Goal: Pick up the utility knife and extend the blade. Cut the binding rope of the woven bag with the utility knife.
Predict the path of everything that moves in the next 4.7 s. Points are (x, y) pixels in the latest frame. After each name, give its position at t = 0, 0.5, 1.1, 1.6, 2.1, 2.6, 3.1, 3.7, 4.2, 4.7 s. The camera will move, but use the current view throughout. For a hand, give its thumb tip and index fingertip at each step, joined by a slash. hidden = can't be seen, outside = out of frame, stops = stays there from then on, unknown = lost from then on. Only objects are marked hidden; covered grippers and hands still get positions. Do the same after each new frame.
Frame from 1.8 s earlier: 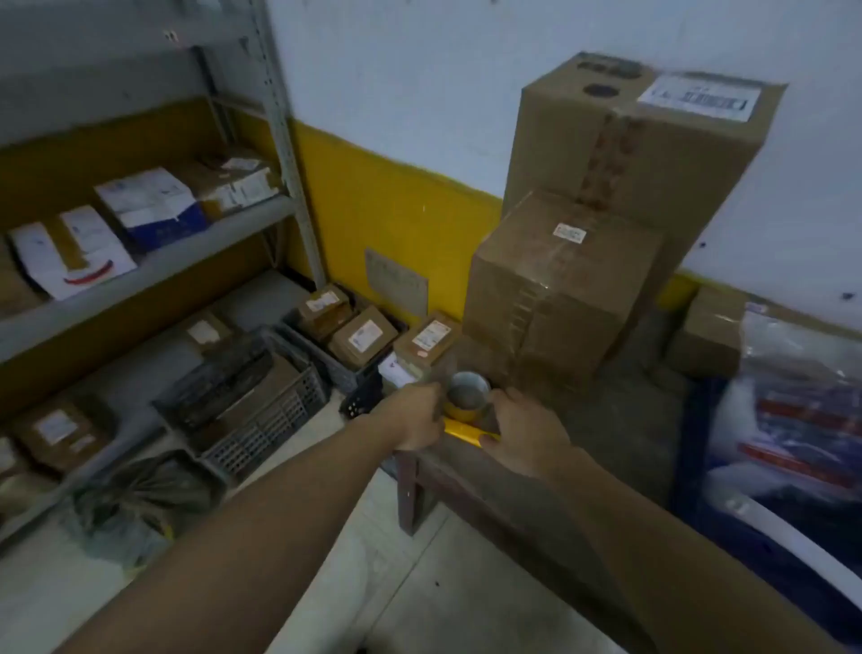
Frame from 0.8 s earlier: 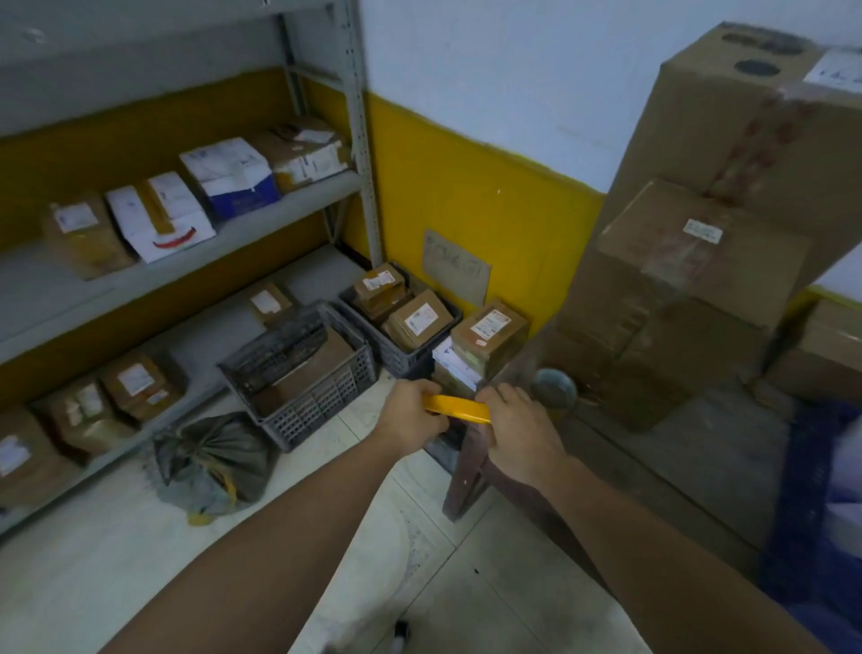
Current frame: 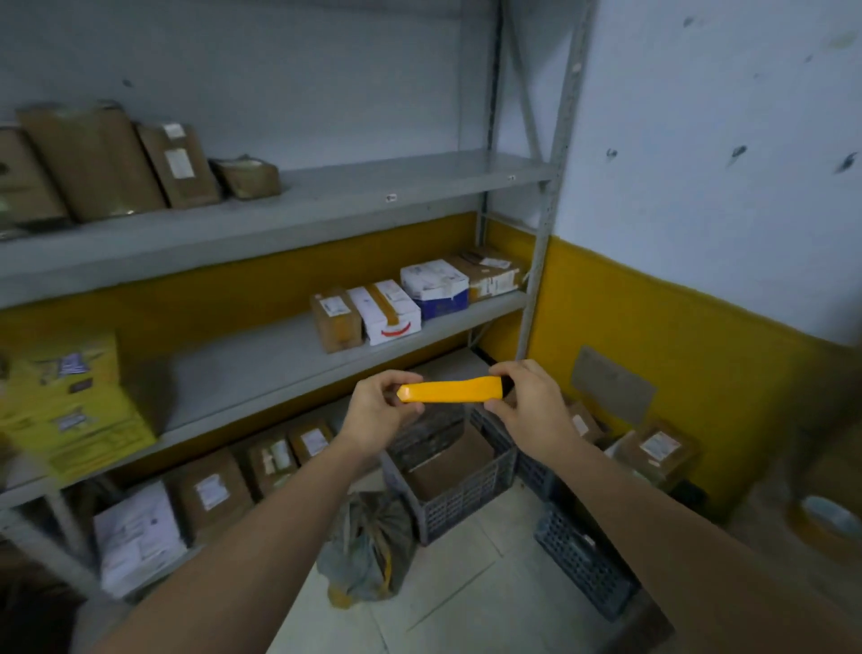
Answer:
yellow utility knife: (455, 390) (470, 302) (418, 281) (371, 266) (355, 367) (368, 458) (371, 474) (373, 471) (375, 469) (384, 482)
left hand: (420, 412)/(423, 385) (444, 317)/(441, 302) (393, 293)/(385, 284) (345, 273)/(342, 262) (336, 377)/(331, 369) (353, 466)/(351, 464) (353, 469)/(357, 473) (356, 476)/(357, 473) (359, 476)/(361, 475) (369, 487)/(367, 484)
right hand: (487, 399)/(491, 367) (495, 309)/(498, 287) (440, 280)/(437, 262) (399, 271)/(395, 253) (375, 366)/(370, 353) (377, 458)/(373, 451) (377, 474)/(373, 478) (376, 471)/(375, 476) (377, 469)/(381, 477) (376, 480)/(374, 482)

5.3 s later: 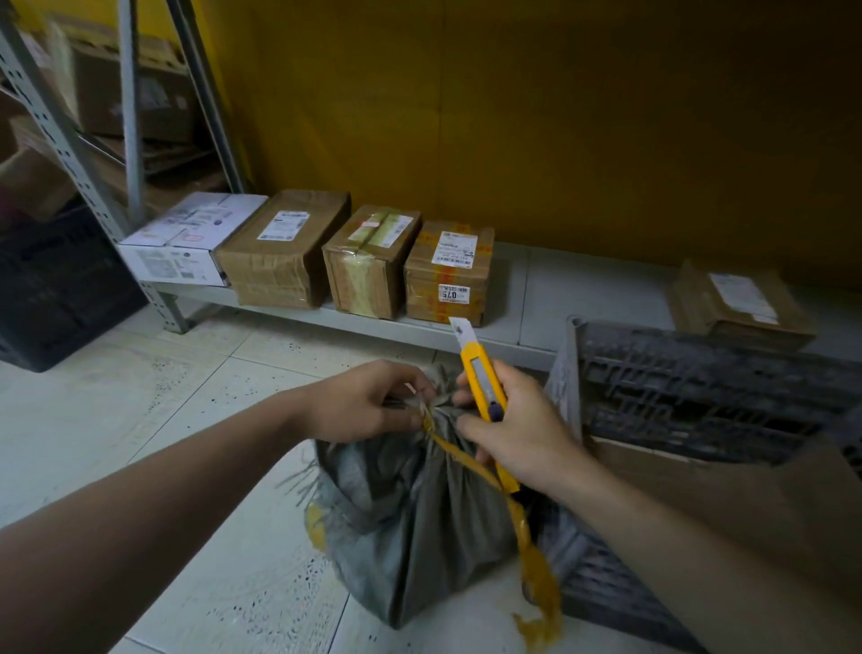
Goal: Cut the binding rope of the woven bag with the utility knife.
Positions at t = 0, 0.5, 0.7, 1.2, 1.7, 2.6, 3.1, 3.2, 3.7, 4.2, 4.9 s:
yellow utility knife: (489, 402) (500, 409) (501, 430) (507, 442) (517, 440) (505, 453) (507, 448) (504, 447) (495, 461) (518, 503) (511, 498)
gray-green woven bag: (411, 506) (417, 525) (411, 536) (415, 535) (418, 543) (417, 546) (419, 546) (419, 547) (416, 547) stops
left hand: (419, 418)/(432, 405) (444, 388)/(454, 399) (467, 429)/(459, 398) (433, 431)/(465, 394) (434, 433)/(449, 403) (427, 421)/(440, 409) (435, 424)/(449, 406) (435, 425)/(447, 408) (438, 434)/(449, 416) (440, 449)/(458, 428) (424, 437)/(442, 424)
right hand: (454, 412)/(457, 388) (440, 426)/(465, 405) (450, 422)/(468, 411) (457, 428)/(460, 392) (472, 410)/(485, 382) (480, 447)/(502, 475) (483, 445)/(499, 470) (482, 445)/(496, 468) (471, 443)/(483, 475) (459, 496)/(487, 501) (467, 463)/(475, 481)

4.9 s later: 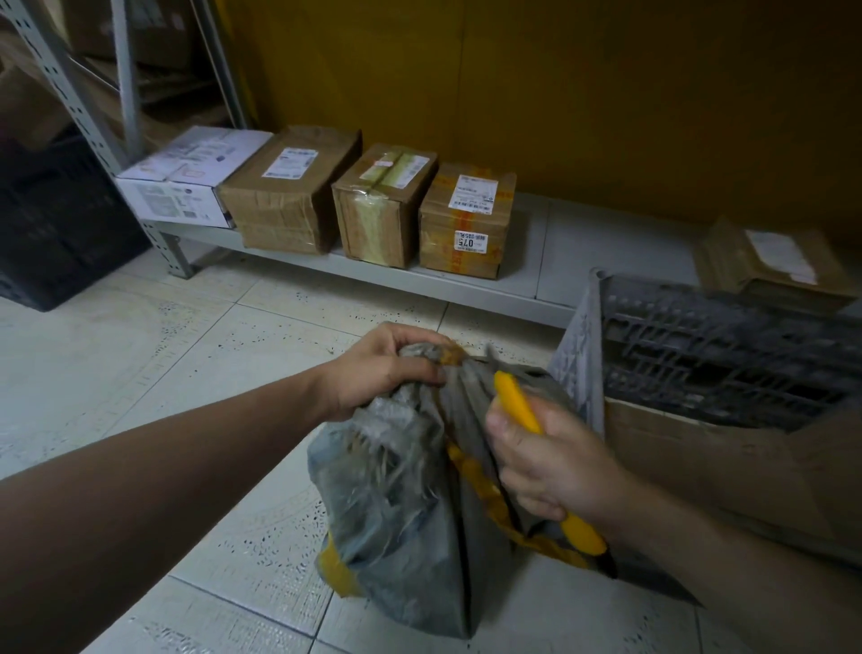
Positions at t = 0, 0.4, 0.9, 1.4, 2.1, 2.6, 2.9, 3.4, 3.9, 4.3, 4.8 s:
yellow utility knife: (536, 442) (552, 414) (547, 414) (545, 400) (523, 388) (524, 377) (526, 382) (518, 400) (520, 379) (593, 333) (634, 329)
gray-green woven bag: (418, 496) (432, 502) (438, 508) (436, 505) (417, 500) (417, 498) (417, 493) (416, 498) (405, 485) (422, 478) (423, 480)
yellow tape binding rope: (490, 499) (490, 499) (490, 499) (490, 499) (510, 509) (574, 527) (545, 521) (525, 529) (511, 492) (549, 459) (574, 434)
left hand: (441, 381)/(460, 369) (451, 399)/(465, 387) (469, 406)/(482, 392) (456, 412)/(486, 365) (460, 394)/(462, 374) (445, 373)/(455, 368) (443, 370)/(444, 346) (448, 367)/(454, 359) (424, 344)/(438, 350) (426, 357)/(434, 347) (406, 372)/(418, 354)
right hand: (490, 405)/(497, 425) (488, 376)/(498, 395) (483, 409)/(477, 375) (499, 396)/(492, 368) (451, 402)/(481, 381) (463, 385)/(487, 366) (471, 388)/(486, 369) (473, 385)/(461, 374) (470, 365)/(479, 379) (550, 304)/(551, 319) (595, 282)/(595, 291)

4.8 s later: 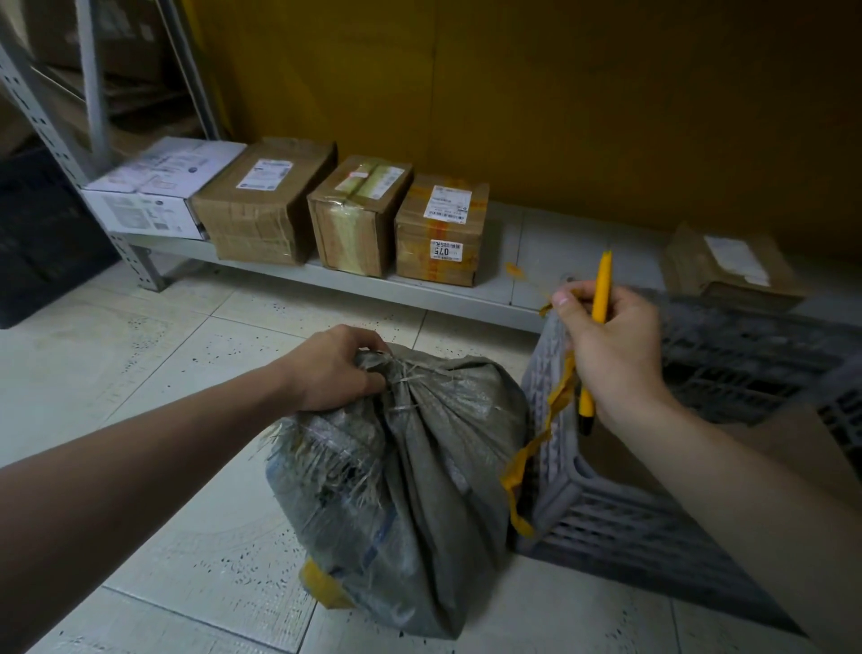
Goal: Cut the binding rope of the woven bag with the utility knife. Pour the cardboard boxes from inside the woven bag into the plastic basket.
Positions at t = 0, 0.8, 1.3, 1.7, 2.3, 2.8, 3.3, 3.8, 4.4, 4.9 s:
yellow utility knife: (595, 330) (574, 373) (510, 380) (508, 390) (505, 435) (502, 448) (499, 475) (495, 506) stops
gray-green woven bag: (401, 485) (398, 475) (363, 439) (351, 450) (355, 462) (360, 468) (358, 471) (353, 468) (357, 475) (440, 432)
yellow tape binding rope: (539, 432) (513, 566) stops
gray plastic basket: (700, 452) (700, 452) (700, 452) (700, 452) (687, 436) (688, 444) stops
left hand: (382, 380)/(394, 361) (391, 353)/(398, 338) (362, 301)/(367, 292) (372, 343)/(373, 336) (373, 368)/(384, 345) (375, 385)/(397, 350) (374, 388)/(395, 353) (367, 394)/(392, 354) (381, 308)/(410, 327) (452, 384)/(453, 290)
right hand: (560, 287)/(560, 296) (542, 327)/(534, 342) (501, 370)/(499, 340) (501, 367)/(501, 338) (502, 447)/(508, 406) (483, 483)/(489, 468) (483, 514)/(486, 495) (451, 500)/(472, 433) (413, 376)/(416, 334) (526, 247)/(513, 258)

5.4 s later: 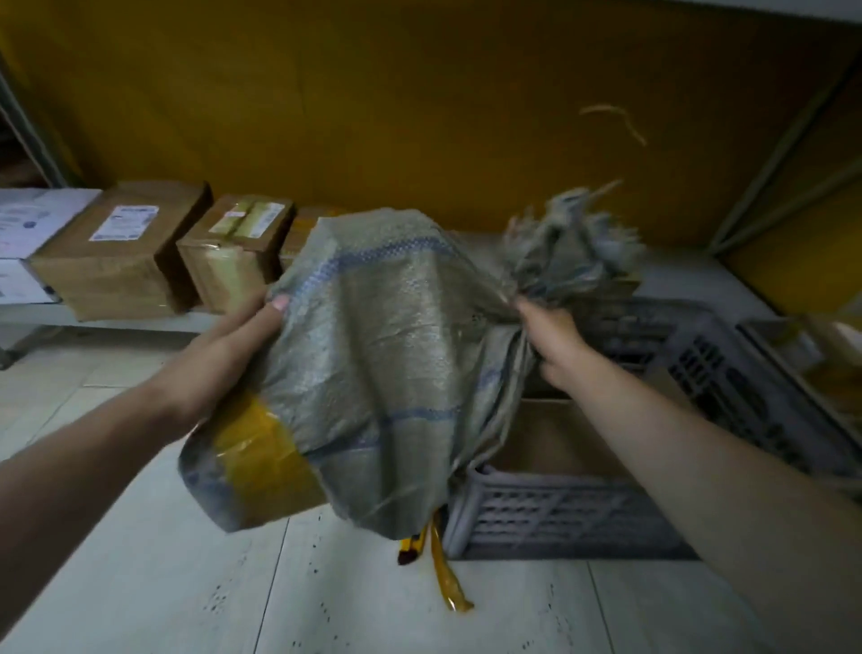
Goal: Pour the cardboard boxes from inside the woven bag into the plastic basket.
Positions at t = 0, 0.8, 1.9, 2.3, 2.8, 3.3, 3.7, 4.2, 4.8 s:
gray-green woven bag: (377, 371) (491, 281) (580, 321) (652, 199) (775, 19) (662, 256) (731, 85) outside outside
left hand: (303, 296)/(317, 283) (586, 216)/(542, 189) (533, 195)/(521, 206) outside outside outside outside outside outside
right hand: (508, 287)/(505, 297) (664, 255)/(685, 258) (817, 287)/(763, 310) outside outside (694, 97)/outside outside unknown

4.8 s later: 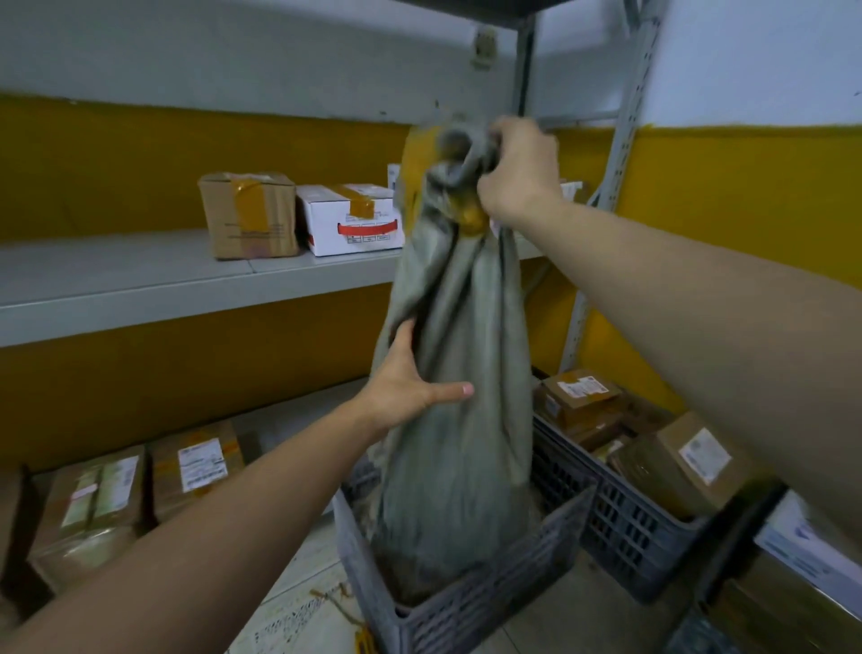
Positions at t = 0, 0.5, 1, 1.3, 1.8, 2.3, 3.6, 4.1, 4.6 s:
gray-green woven bag: (458, 364) (463, 354) (481, 284) (463, 244) (481, 258) (470, 265) (461, 370) (495, 396) (526, 264)
left hand: (474, 386)/(417, 310) (466, 397)/(414, 324) (480, 385)/(414, 312) (479, 363)/(391, 288) (569, 312)/(468, 252) (416, 289)/(414, 267) (436, 303)/(431, 281) (505, 325)/(496, 293) (504, 412)/(447, 353)
right hand: (493, 170)/(482, 148) (508, 149)/(489, 141) (513, 125)/(506, 101) (540, 57)/(542, 10) (485, 84)/(484, 35) (604, 186)/(642, 130) (437, 475)/(520, 373) (502, 413)/(516, 387) (549, 283)/(558, 263)

